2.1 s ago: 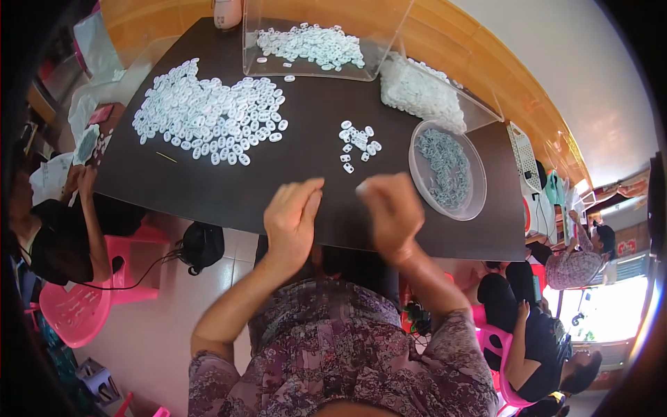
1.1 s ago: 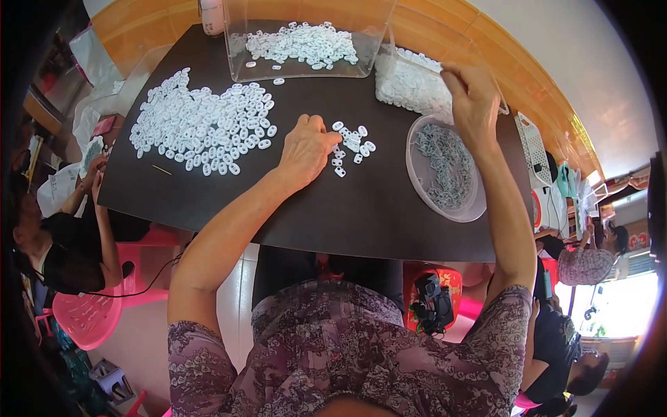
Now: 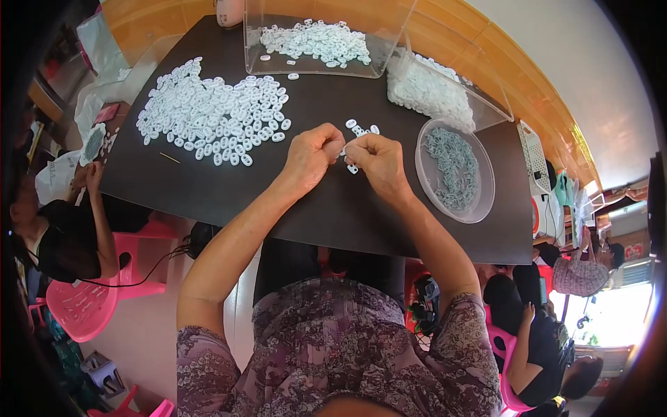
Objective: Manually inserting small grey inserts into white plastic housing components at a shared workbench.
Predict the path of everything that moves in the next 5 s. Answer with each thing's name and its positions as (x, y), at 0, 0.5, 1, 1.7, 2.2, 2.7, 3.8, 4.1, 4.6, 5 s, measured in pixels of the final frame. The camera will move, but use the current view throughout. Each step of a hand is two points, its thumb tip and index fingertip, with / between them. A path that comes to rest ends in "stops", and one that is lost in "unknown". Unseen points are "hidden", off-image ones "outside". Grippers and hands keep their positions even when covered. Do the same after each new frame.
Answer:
small white two-hole plate: (343, 152) (346, 166) (349, 183) (351, 200) (352, 212) (333, 216) (326, 220) (321, 219) (318, 221) (315, 222)
small grey insert: hidden hidden hidden hidden hidden (345, 209) (333, 219) (329, 220) (325, 220) (322, 220)
left hand: (341, 146)/(339, 147) (333, 161)/(342, 152) (343, 183)/(342, 181) (353, 204)/(354, 203) (348, 207)/(349, 211) (333, 214)/(335, 208) (327, 223)/(328, 216) (323, 222)/(324, 215) unknown
right hand: (349, 151)/(348, 153) (362, 164)/(360, 165) (355, 188)/(351, 190) (439, 182)/(442, 181) (445, 175)/(447, 175) (354, 216)/(353, 209) (340, 223)/(339, 215) (335, 223)/(335, 214) unknown

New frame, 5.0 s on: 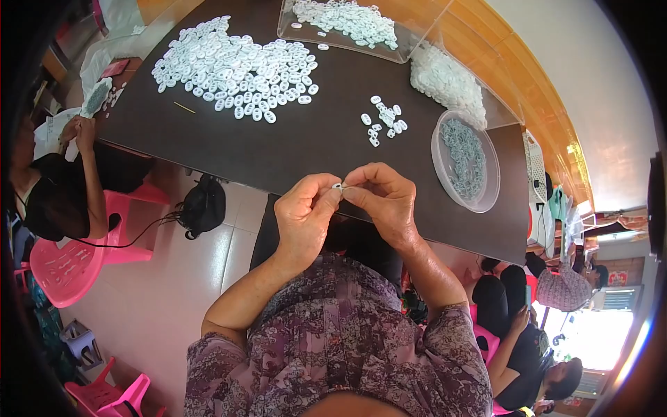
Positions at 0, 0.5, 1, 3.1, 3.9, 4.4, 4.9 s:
small white two-hole plate: (337, 187) (331, 184) (331, 183) (322, 164) (319, 167) (324, 165) (322, 159)
small grey insert: (343, 187) (338, 187) (334, 184) (329, 161) (326, 164) (331, 163) (328, 155)
white oval plastic housing: (366, 119) (366, 119) (366, 119) (366, 119) (366, 119) (362, 120) (342, 166)
left hand: (338, 191)/(339, 185) (332, 189)/(333, 182) (332, 187)/(333, 181) (326, 163)/(328, 152) (318, 167)/(319, 152) (322, 165)/(325, 153) (322, 160)/(325, 150)
right hand: (348, 192)/(350, 181) (341, 189)/(342, 181) (341, 184)/(340, 177) outside (383, 174)/(378, 164) (366, 121)/(367, 118) (346, 171)/(345, 161)

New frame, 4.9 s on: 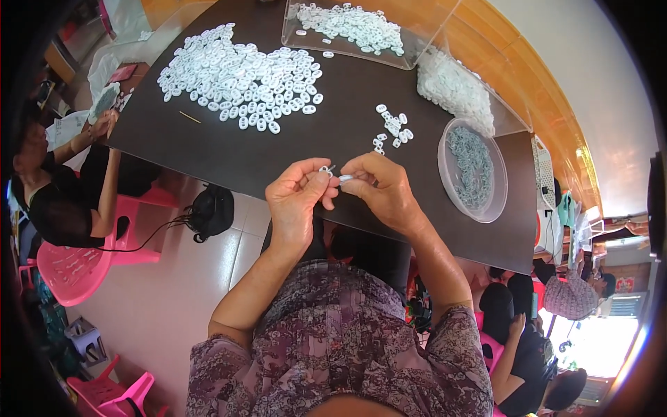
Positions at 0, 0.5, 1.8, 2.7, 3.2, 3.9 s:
small white two-hole plate: (325, 171) (323, 175) (321, 182) (324, 183) (330, 183) (333, 194)
white oval plastic housing: (345, 178) (342, 179) (334, 174) (329, 180) (332, 178) (333, 188)
left hand: (325, 172)/(329, 162) (321, 177)/(325, 167) (322, 183)/(325, 175) (325, 186)/(326, 169) (326, 181)/(331, 168) (327, 191)/(331, 176)
right hand: (349, 183)/(349, 173) (343, 183)/(341, 172) (342, 174)/(337, 164) (340, 181)/(335, 171) (338, 194)/(336, 172) (335, 203)/(338, 181)

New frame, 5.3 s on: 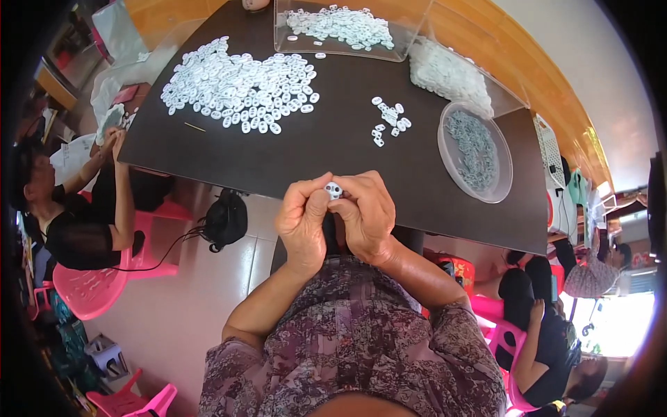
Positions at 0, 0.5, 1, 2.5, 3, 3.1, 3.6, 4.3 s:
white oval plastic housing: (333, 190) (344, 195) (360, 201) hidden hidden hidden hidden hidden
small white two-hole plate: (378, 142) (378, 142) (378, 142) (378, 142) (378, 144) (372, 150) (374, 181) hidden
left hand: (326, 192)/(332, 178) (334, 199)/(339, 185) (351, 200)/(353, 189) (381, 226)/(383, 220) (350, 172)/(351, 170) (352, 166)/(353, 162) (367, 177)/(368, 175) unknown
right hand: (337, 198)/(344, 181) (336, 203)/(349, 185) (354, 204)/(365, 189) (414, 131)/(412, 126) (378, 146)/(383, 147) (377, 153)/(379, 152) (381, 182)/(381, 179) (443, 130)/(444, 130)

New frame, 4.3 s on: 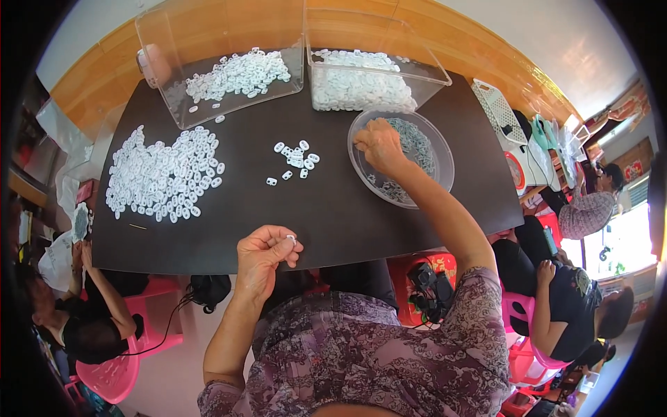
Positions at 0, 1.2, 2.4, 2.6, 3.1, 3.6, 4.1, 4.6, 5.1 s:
small white two-hole plate: hidden (269, 248) (252, 251) (253, 251) (242, 237) (245, 237) (239, 243) (238, 251) (238, 249)
small grey insert: hidden (286, 243) (267, 244) (267, 244) (259, 232) (261, 232) (256, 237) (252, 241) (250, 240)
white oval plastic housing: (279, 147) (279, 147) (279, 147) (279, 147) (279, 147) (271, 153) (260, 220) (249, 234) (250, 234)
right hand: (359, 143)/(360, 143) (293, 245)/(288, 229) (271, 244)/(267, 235) (271, 243)/(269, 234) (287, 160)/(284, 152) (277, 154)/(275, 149) (265, 217)/(261, 212) (257, 231)/(252, 225) (259, 233)/(255, 226)

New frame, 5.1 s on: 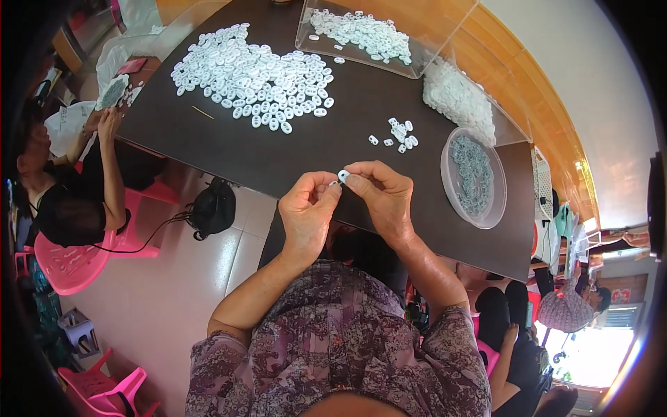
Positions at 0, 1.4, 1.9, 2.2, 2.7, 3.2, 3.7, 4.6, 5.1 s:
small white two-hole plate: (333, 183) (343, 194) (346, 196) (346, 199) (347, 203) (349, 207) (369, 218) (375, 223) (379, 226)
white oval plastic housing: (343, 176) (346, 187) (348, 191) (347, 195) (348, 195) (352, 202) (376, 214) (399, 217) (390, 225)
left hand: (337, 187)/(337, 179) (337, 188)/(341, 176) (338, 195)/(342, 180) (338, 199)/(341, 184) (337, 199)/(339, 189) (340, 203)/(343, 188) (360, 218)/(364, 200) (387, 224)/(388, 203) (382, 233)/(385, 207)
right hand: (351, 180)/(348, 171) (346, 201)/(349, 180) (350, 201)/(355, 181) (346, 204)/(354, 183) (347, 202)/(353, 185) (348, 209)/(358, 194) (362, 219)/(379, 205) (395, 220)/(401, 209) (393, 222)/(391, 212)

